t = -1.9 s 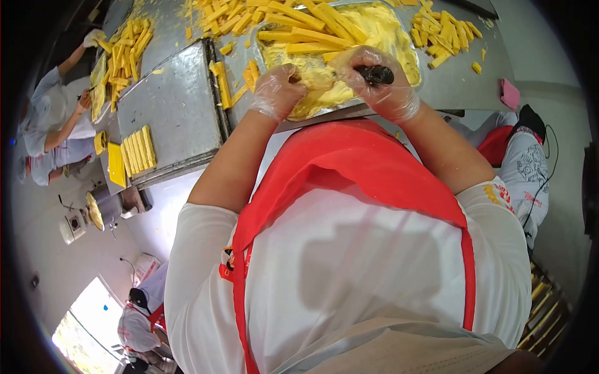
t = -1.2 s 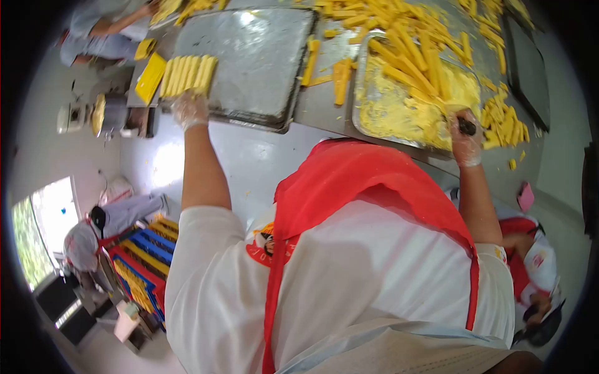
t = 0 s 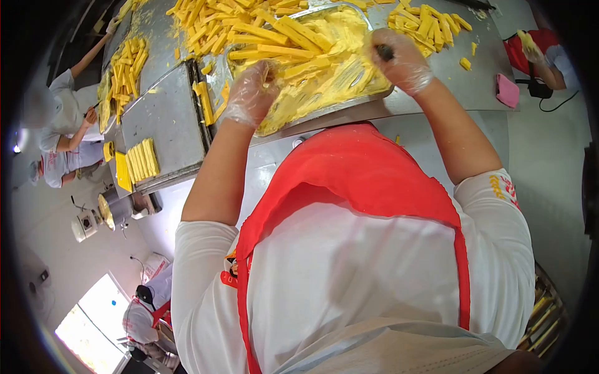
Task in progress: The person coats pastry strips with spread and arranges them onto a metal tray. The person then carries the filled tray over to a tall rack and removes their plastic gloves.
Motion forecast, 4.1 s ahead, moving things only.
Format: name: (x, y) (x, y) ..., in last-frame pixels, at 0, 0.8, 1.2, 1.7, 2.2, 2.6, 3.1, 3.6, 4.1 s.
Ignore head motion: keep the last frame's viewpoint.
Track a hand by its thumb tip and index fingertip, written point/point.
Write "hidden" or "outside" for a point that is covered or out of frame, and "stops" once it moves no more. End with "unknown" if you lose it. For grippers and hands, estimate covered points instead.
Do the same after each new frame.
black-handled spatula: (380, 51) (357, 50) (371, 63) (351, 62) (352, 64) (301, 92) (353, 43) (333, 67) (360, 53)
yellow pastry strip: (301, 68) (309, 82) (264, 90) (157, 153) stops
yellow pastry strip: (285, 52) (285, 52) (285, 52) (285, 52) (285, 52) (280, 64) (298, 77) (307, 83) (304, 80)
left hand: (276, 83)/(272, 70) (293, 106)/(293, 95) (239, 115)/(234, 109) (158, 173)/(153, 173) (222, 86)/(224, 73) (252, 74)/(253, 65) (273, 95)/(266, 80) (290, 93)/(283, 81) (286, 95)/(281, 87)
right hand: (370, 49)/(371, 45) (340, 48)/(349, 47) (358, 61)/(362, 61) (344, 60)/(345, 59) (342, 63)/(345, 61) (292, 97)/(290, 94) (344, 43)/(350, 41) (322, 69)/(327, 68) (345, 55)/(350, 52)

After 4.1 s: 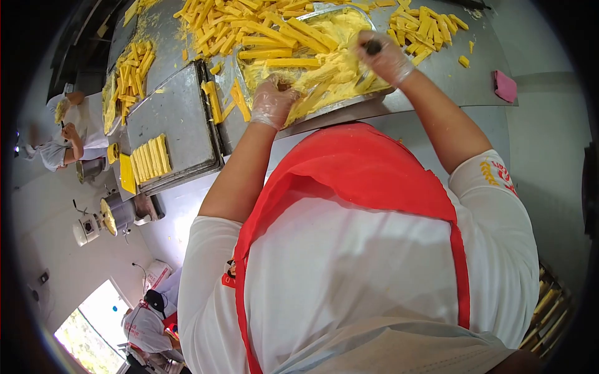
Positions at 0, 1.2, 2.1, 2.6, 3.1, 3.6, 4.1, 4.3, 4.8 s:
black-handled spatula: (367, 50) (363, 47) (373, 24) (355, 46) (331, 55) (351, 32) (372, 47) (361, 50) (354, 50)
yellow pastry strip: (314, 78) (169, 150) stops
yellow pastry strip: (292, 63) (292, 63) (294, 67) (303, 77) (307, 72) (309, 81) (275, 84) (173, 127) (172, 146)
left hand: (297, 91)/(291, 83) (171, 168)/(165, 171) (266, 71)/(274, 63) (281, 90)/(276, 77) (292, 79)/(280, 67) (295, 104)/(298, 97) (251, 107)/(247, 100) (174, 142)/(171, 142) (161, 142)/(154, 139)
right hand: (353, 52)/(358, 50) (356, 45)/(358, 43) (366, 26)/(363, 17) (351, 37)/(353, 39) (325, 56)/(329, 53) (333, 35)/(343, 37) (359, 50)/(365, 52) (352, 50)/(356, 50) (347, 49)/(351, 49)

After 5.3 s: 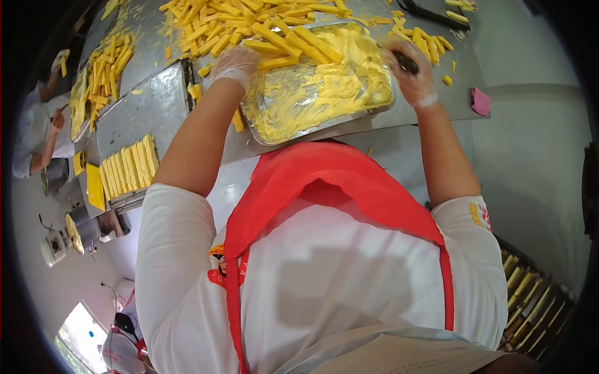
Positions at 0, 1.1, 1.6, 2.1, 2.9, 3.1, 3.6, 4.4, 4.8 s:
black-handled spatula: (397, 57) (356, 78) (358, 70) (364, 81) (357, 81) (388, 76) (375, 57) (379, 73) (359, 79)
yellow pastry strip: (273, 64) (298, 87) (309, 102) (263, 90) (158, 153) stops
yellow pastry strip: hidden hidden hidden hidden hidden hidden (266, 59) (298, 90) (307, 99)
left hand: (249, 65)/(255, 58) (285, 97)/(274, 83) (291, 112)/(298, 106) (254, 120)/(246, 115) (228, 71)/(228, 56) (247, 58)/(251, 49) (248, 66)/(252, 59) (280, 96)/(275, 85) (293, 103)/(288, 94)
right hand: (388, 56)/(391, 48) (348, 77)/(348, 73) (347, 69)/(353, 70) (355, 79)/(356, 75) (350, 82)/(352, 77) (382, 78)/(385, 72) (369, 63)/(370, 54) (371, 72)/(375, 67) (349, 76)/(352, 77)

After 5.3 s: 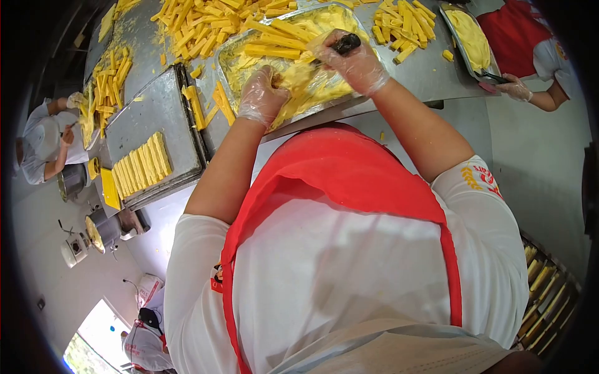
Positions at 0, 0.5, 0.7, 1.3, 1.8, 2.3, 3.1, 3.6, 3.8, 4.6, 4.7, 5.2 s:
black-handled spatula: (329, 53) (356, 38) (326, 55) (343, 47) (336, 46) (338, 56) (351, 53) (351, 46) (353, 47) (365, 55) (368, 59) (353, 78)
yellow pastry strip: (299, 79) (300, 77) (298, 73) (189, 103) (169, 148) stops
yellow pastry strip: (272, 51) (272, 51) (272, 51) (272, 51) (272, 51) (273, 54) (273, 78) (301, 73) (306, 73) stops
left hand: (285, 90)/(276, 79) (278, 99)/(279, 89) (280, 89)/(270, 78) (182, 130)/(177, 128) (152, 151)/(142, 149) (246, 49)/(254, 44) (251, 90)/(249, 74) (278, 87)/(273, 72) (284, 87)/(272, 71) (284, 91)/(280, 79) (282, 91)/(278, 79) (288, 87)/(273, 73)
right hand: (322, 53)/(326, 53) (340, 36)/(347, 40) (317, 53)/(326, 54) (333, 49)/(335, 50) (328, 48)/(332, 47) (330, 59)/(336, 56) (349, 58)/(349, 52) (341, 50)/(345, 45) (347, 40)/(351, 45) (360, 58)/(360, 50) (359, 60)/(360, 53) (347, 80)/(341, 74)

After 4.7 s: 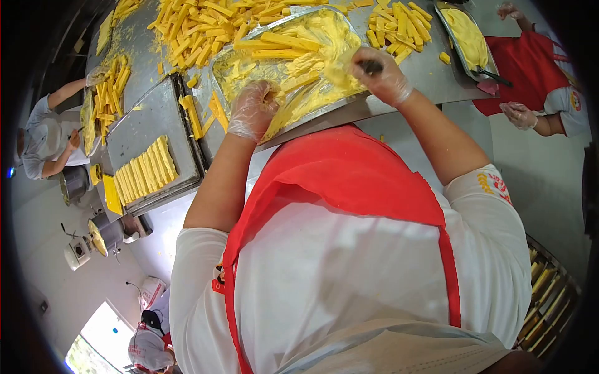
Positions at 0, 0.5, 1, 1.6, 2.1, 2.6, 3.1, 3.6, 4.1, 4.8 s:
black-handled spatula: (359, 67) (345, 87) (343, 64) (361, 63) (351, 62) (356, 71) (328, 61) (323, 50) (329, 51) (317, 69)
yellow pastry strip: (297, 82) (299, 83) (309, 87) (270, 87) (173, 152) stops
yellow pastry strip: (278, 54) (278, 54) (278, 54) (278, 54) (278, 54) (283, 54) (273, 62) (268, 86) (275, 89) (284, 94)
left hand: (275, 102)/(270, 90) (280, 98)/(265, 84) (286, 106)/(292, 99) (248, 113)/(243, 105) (169, 178)/(155, 176) (254, 64)/(260, 55) (253, 78)/(252, 62) (249, 102)/(239, 91) (252, 104)/(245, 94) (268, 111)/(268, 102)
right hand: (350, 68)/(352, 62) (339, 89)/(333, 84) (337, 57)/(341, 61) (349, 63)/(353, 61) (342, 62)/(343, 60) (350, 74)/(352, 69) (324, 59)/(328, 56) (312, 53)/(315, 49) (314, 58)/(318, 54) (309, 69)/(315, 68)

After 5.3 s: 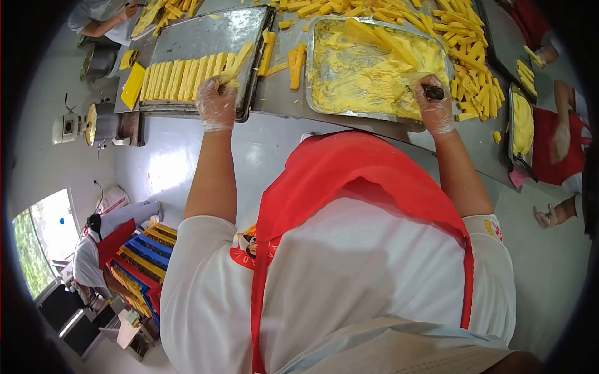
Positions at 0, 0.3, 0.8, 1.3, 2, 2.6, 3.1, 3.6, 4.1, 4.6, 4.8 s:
black-handled spatula: (423, 91) (424, 89) (431, 96) (430, 74) (424, 88) (436, 80) (426, 95) (406, 91) (408, 93) (418, 89) (403, 95)
yellow pastry strip: (367, 34) (367, 34) (366, 32) (326, 36) (385, 76) (383, 87) (268, 34) (136, 47) (147, 42) (163, 35) (163, 35)
yellow pastry strip: (397, 47) (397, 47) (397, 47) (397, 47) (397, 47) (397, 47) (397, 47) (397, 47) (397, 47) (389, 59) (394, 56)
left hand: (236, 85)/(231, 79) (214, 101)/(212, 96) (343, 27)/(355, 18) (299, 36)/(304, 28) (367, 81)/(363, 69) (357, 88)/(358, 79) (255, 57)/(253, 51) (146, 51)/(143, 52) (164, 23)/(159, 17) (357, 63)/(363, 54) (363, 60)/(367, 47)
right hand: (415, 88)/(418, 87) (414, 86)/(417, 85) (422, 95)/(428, 93) (420, 72)/(425, 70) (420, 86)/(423, 84) (428, 76)/(432, 78) (415, 91)/(416, 89) (399, 85)/(401, 83) (399, 89)/(403, 84) (407, 83)/(414, 82) (395, 94)/(399, 91)

